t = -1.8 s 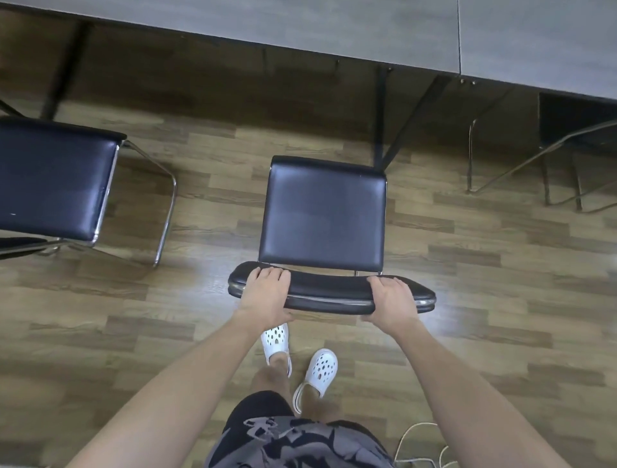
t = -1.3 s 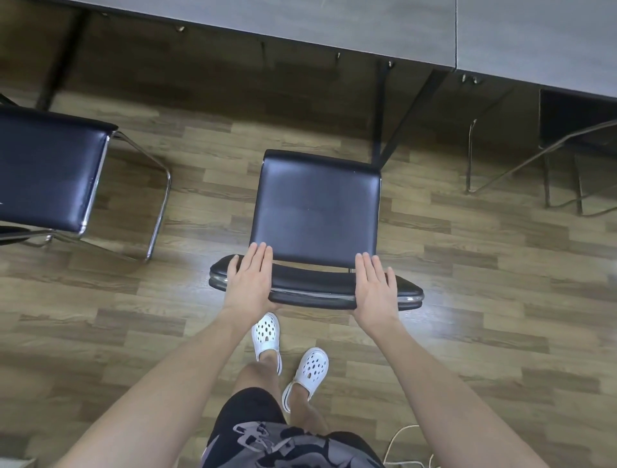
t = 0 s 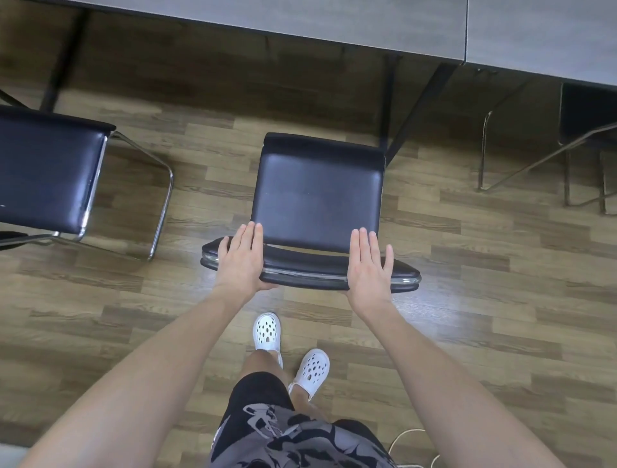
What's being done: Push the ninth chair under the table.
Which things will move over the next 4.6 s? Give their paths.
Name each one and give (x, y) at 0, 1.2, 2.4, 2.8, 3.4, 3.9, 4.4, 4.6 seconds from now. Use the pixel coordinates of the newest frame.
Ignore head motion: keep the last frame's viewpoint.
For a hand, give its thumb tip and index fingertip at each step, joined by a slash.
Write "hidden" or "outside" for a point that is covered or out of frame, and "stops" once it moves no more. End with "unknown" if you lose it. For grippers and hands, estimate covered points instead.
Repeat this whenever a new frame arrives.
black padded chair with chrome frame: (314, 218) (316, 161) (316, 127) (321, 119) (319, 111) (319, 107) (319, 105) (320, 97)
left hand: (278, 286)/(255, 224) (279, 203)/(257, 141) (279, 140)/(256, 74) (286, 117)/(271, 53) (289, 88)/(273, 21) (289, 78)/(274, 14) (289, 69)/(273, 9) (290, 61)/(272, 16)
right hand: (361, 287)/(363, 232) (357, 209)/(361, 153) (351, 146)/(361, 90) (368, 106)/(366, 57) (370, 72)/(369, 24) (370, 68)/(367, 18) (355, 74)/(366, 23) (339, 72)/(358, 27)

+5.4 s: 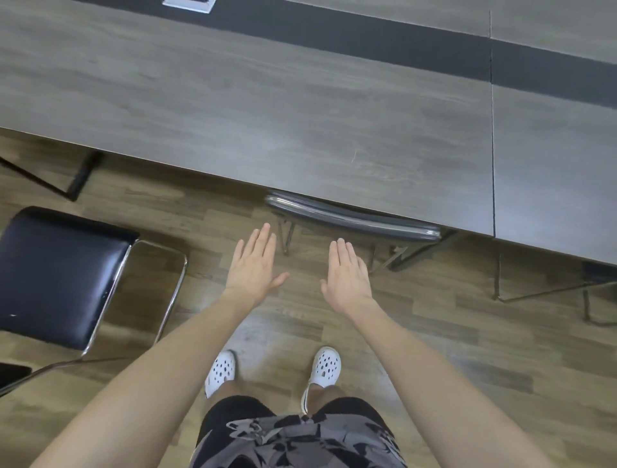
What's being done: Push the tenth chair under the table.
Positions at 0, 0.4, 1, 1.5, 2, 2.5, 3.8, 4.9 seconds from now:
black padded chair with chrome frame: (63, 294) (63, 294) (63, 294) (63, 294) (63, 294) (63, 294) (63, 294) (108, 301)
left hand: (289, 270)/(271, 230) (222, 294)/(210, 249) (138, 310)/(128, 263) (113, 351)/(102, 304) (85, 356)/(79, 311) (6, 352)/(9, 307) outside outside
right hand: (324, 276)/(337, 239) (247, 285)/(263, 252) (164, 315)/(196, 280) (146, 359)/(179, 321) (111, 365)/(147, 329) (21, 370)/(63, 341) outside outside

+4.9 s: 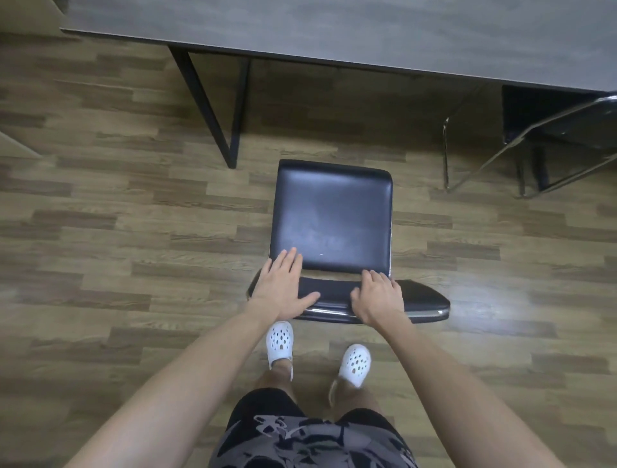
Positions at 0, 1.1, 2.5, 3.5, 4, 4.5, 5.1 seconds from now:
black padded chair with chrome frame: (335, 247) (336, 243) (336, 226) (342, 190) (348, 162) (353, 137) (354, 119)
left hand: (318, 291)/(298, 251) (312, 321)/(292, 261) (310, 298)/(291, 233) (316, 241)/(301, 181) (326, 206)/(310, 148) (332, 177)/(315, 118) (333, 144)/(316, 86)
right hand: (358, 287)/(364, 281) (385, 313)/(390, 266) (383, 289)/(388, 242) (390, 234)/(392, 194) (394, 201)/(395, 163) (403, 170)/(401, 130) (402, 137)/(400, 96)

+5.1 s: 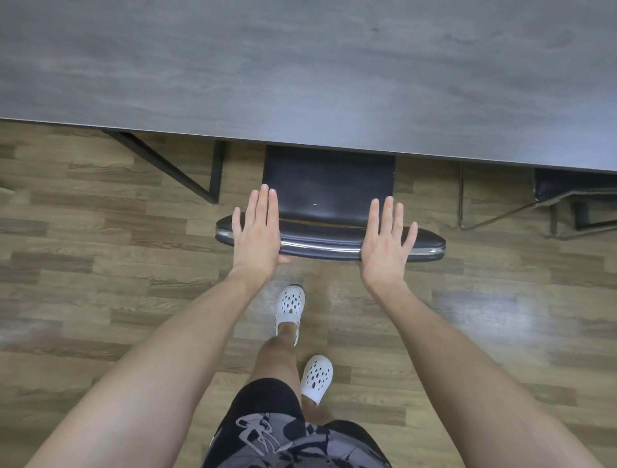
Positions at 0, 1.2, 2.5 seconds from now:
black padded chair with chrome frame: (329, 208) (334, 170) (339, 163)
left hand: (292, 263)/(266, 192) (300, 199)/(275, 125) (305, 183)/(287, 126)
right hand: (384, 251)/(382, 201) (392, 185)/(388, 132) (356, 206)/(393, 152)

